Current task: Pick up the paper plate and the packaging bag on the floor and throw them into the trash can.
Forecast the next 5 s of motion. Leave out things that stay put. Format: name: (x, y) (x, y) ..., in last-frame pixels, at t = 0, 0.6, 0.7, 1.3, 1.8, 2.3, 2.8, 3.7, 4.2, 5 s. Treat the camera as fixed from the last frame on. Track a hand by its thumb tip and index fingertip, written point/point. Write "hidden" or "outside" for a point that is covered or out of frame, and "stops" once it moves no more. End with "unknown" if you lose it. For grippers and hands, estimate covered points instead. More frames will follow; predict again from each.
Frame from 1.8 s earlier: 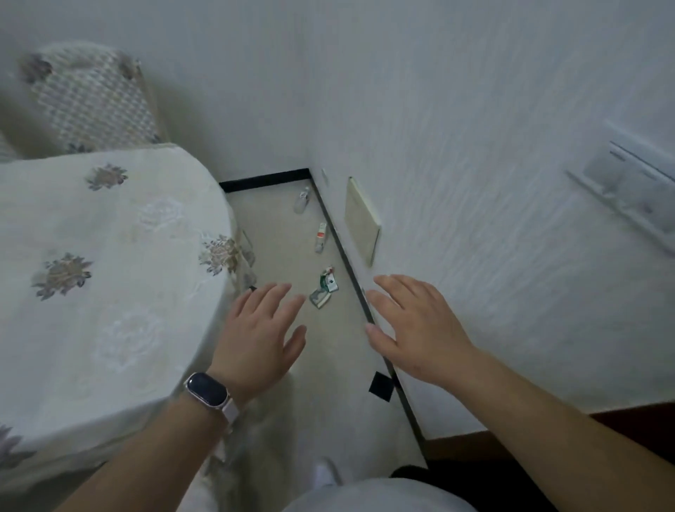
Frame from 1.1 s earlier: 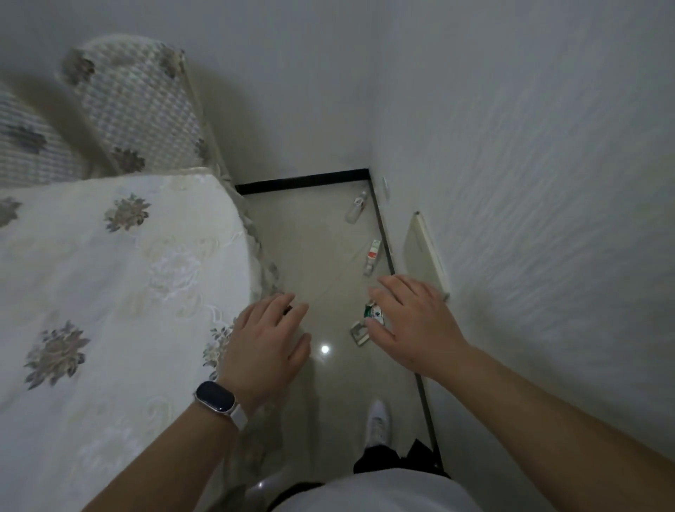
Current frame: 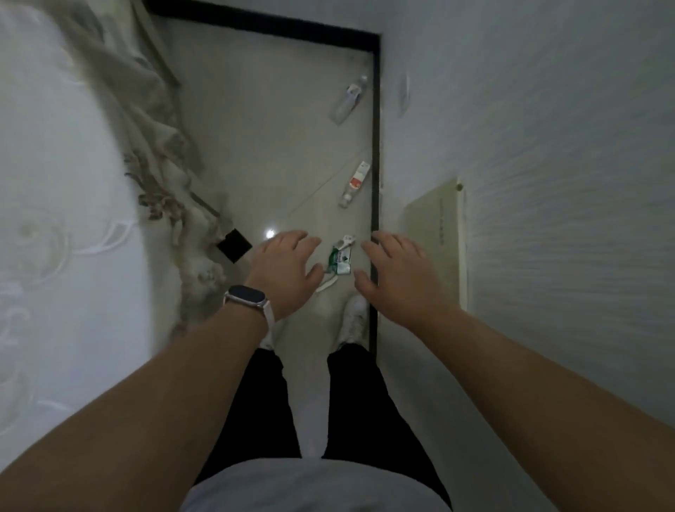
flattened white patterned paper plate or cup: (328, 281) (328, 281) (328, 281) (324, 279) (322, 277) (309, 264) (344, 249) (71, 210) outside outside
green and white packaging bag: (341, 257) (341, 257) (341, 257) (339, 264) (328, 260) (324, 240) (352, 210) (111, 96) outside outside
left hand: (320, 264)/(313, 242) (308, 274)/(301, 264) (310, 275)/(304, 266) (319, 277)/(311, 266) (318, 269)/(311, 269) (302, 253)/(298, 253) (334, 233)/(337, 225) outside outside outside
right hand: (360, 271)/(369, 250) (345, 254)/(348, 240) (341, 258)/(344, 243) (339, 261)/(338, 245) (333, 253)/(335, 253) (331, 236)/(337, 241) (365, 212)/(371, 218) (145, 76)/(186, 100) outside outside

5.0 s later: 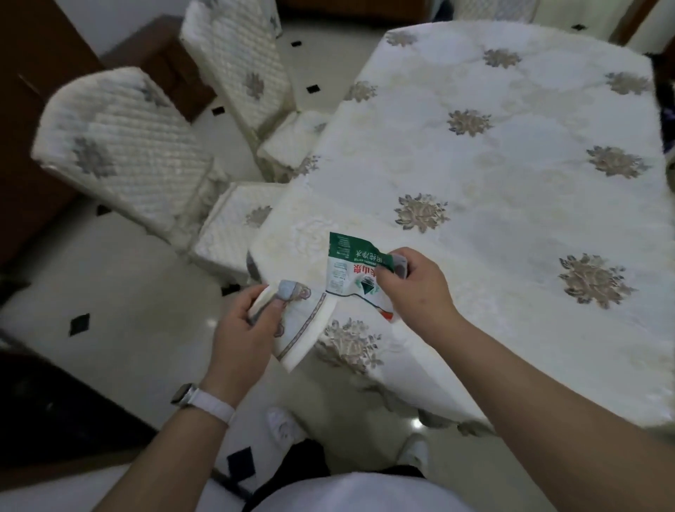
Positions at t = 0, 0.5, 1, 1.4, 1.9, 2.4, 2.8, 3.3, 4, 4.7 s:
flattened white patterned paper plate or cup: (299, 320) (122, 294) outside outside outside outside outside outside outside outside
green and white packaging bag: (360, 271) (172, 251) (46, 234) outside outside outside outside outside outside outside
left hand: (278, 300)/(282, 294) (98, 281)/(101, 279) outside outside outside outside outside outside outside outside
right hand: (382, 268)/(389, 278) (188, 244)/(198, 251) (59, 224)/(65, 230) outside outside outside outside outside outside outside

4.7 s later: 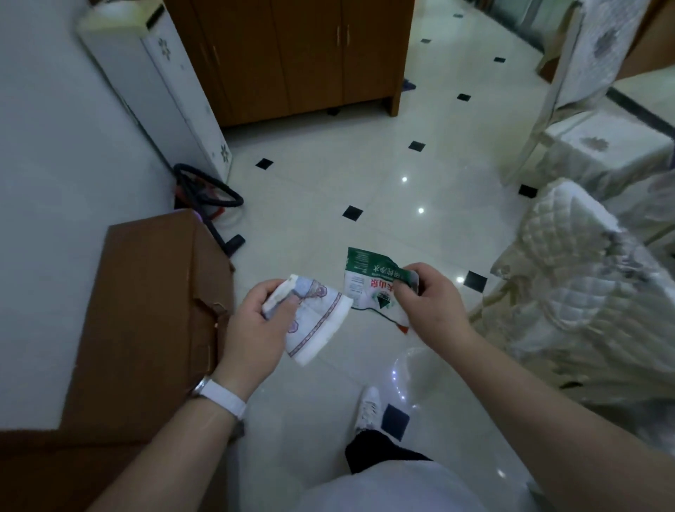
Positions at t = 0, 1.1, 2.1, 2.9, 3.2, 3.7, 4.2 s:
flattened white patterned paper plate or cup: (313, 316) (349, 71) (446, 9) outside outside outside outside
green and white packaging bag: (377, 284) (398, 71) (486, 12) outside outside outside outside
left hand: (294, 295)/(294, 289) (344, 60)/(345, 56) outside outside outside outside outside
right hand: (400, 284)/(396, 290) (411, 68)/(409, 72) (495, 13)/(495, 16) outside outside outside outside

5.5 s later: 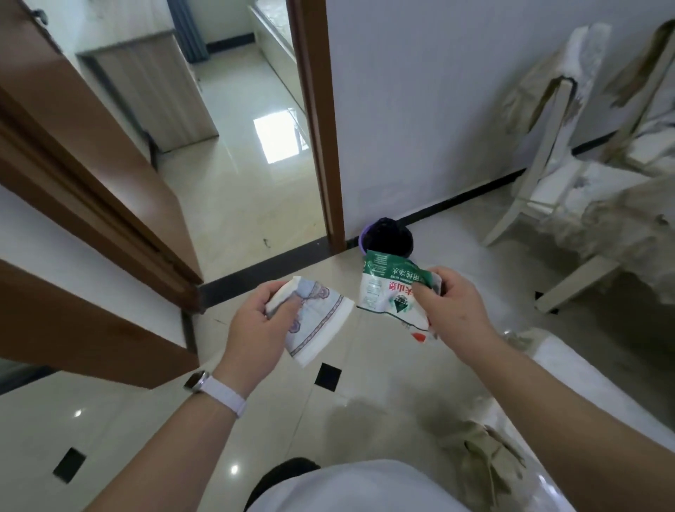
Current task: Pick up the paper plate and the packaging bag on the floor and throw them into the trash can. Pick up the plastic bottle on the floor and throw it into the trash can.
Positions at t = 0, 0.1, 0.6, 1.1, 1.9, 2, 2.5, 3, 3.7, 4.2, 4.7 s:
flattened white patterned paper plate or cup: (315, 317) (321, 289) (315, 186) (339, 153) (391, 168) (391, 182) (387, 230) (389, 219) hidden hidden hidden
green and white packaging bag: (394, 291) (396, 274) (381, 195) (389, 169) (411, 179) (410, 191) (399, 236) (394, 225) hidden hidden hidden
left hand: (298, 295)/(299, 286) (305, 269)/(307, 261) (309, 173)/(312, 168) (335, 143)/(338, 140) (389, 162)/(391, 160) (391, 176)/(392, 174) (388, 227)/(387, 226) (389, 217)/(392, 216) (405, 161)/(417, 161) (399, 175)/(419, 180) (359, 327)/(389, 344)
right hand: (417, 288)/(415, 292) (415, 269)/(414, 273) (395, 194)/(391, 192) (401, 170)/(397, 170) (419, 182)/(419, 183) (415, 194)/(415, 194) (399, 237)/(401, 241) (397, 227)/(402, 234) (402, 171)/(412, 182) (394, 197)/(412, 216) (336, 376)/(358, 418)

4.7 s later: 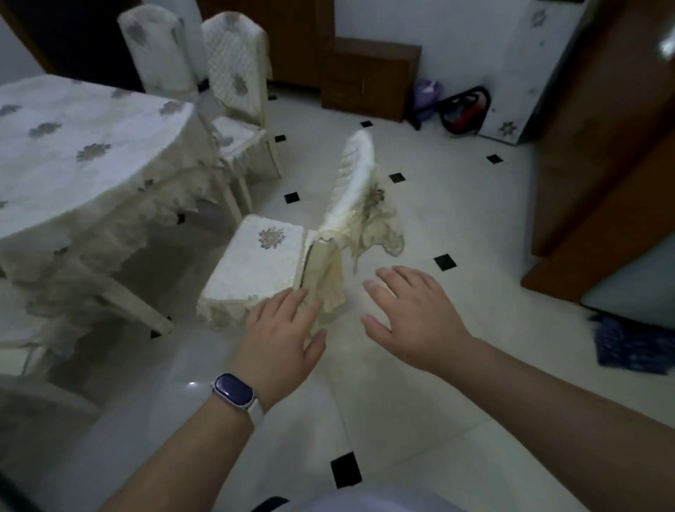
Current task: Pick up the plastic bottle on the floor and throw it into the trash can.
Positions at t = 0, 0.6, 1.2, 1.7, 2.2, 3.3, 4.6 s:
left hand: (318, 333)/(313, 308) (410, 226)/(406, 212) (430, 127)/(431, 120) (445, 93)/(442, 91) (434, 48)/(428, 46) (367, 4)/(361, 5) outside
right hand: (368, 316)/(376, 292) (455, 225)/(462, 215) (465, 132)/(474, 130) (477, 90)/(481, 90) (461, 44)/(462, 47) outside/(386, 2) outside

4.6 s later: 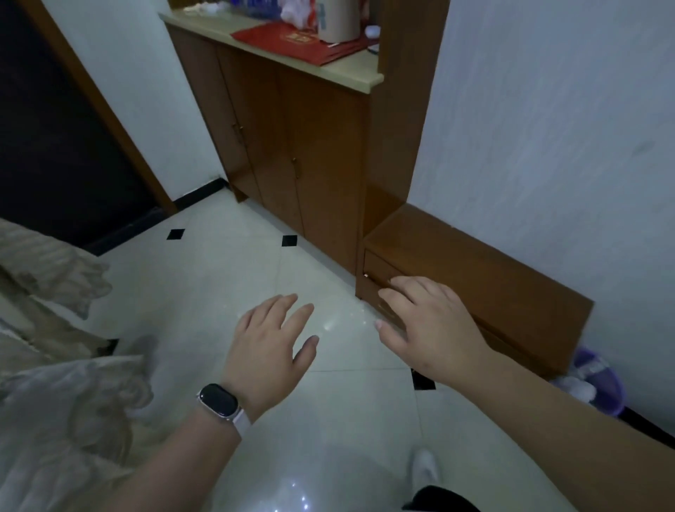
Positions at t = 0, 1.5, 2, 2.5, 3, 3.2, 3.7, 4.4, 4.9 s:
left hand: (309, 338)/(302, 314) (143, 158)/(135, 156) (96, 151)/(88, 155) (67, 121)/(55, 126) (6, 130)/outside outside outside outside outside
right hand: (382, 323)/(388, 301) (178, 131)/(180, 129) (129, 122)/(136, 129) (89, 96)/(91, 106) (24, 108)/(25, 113) outside outside outside outside

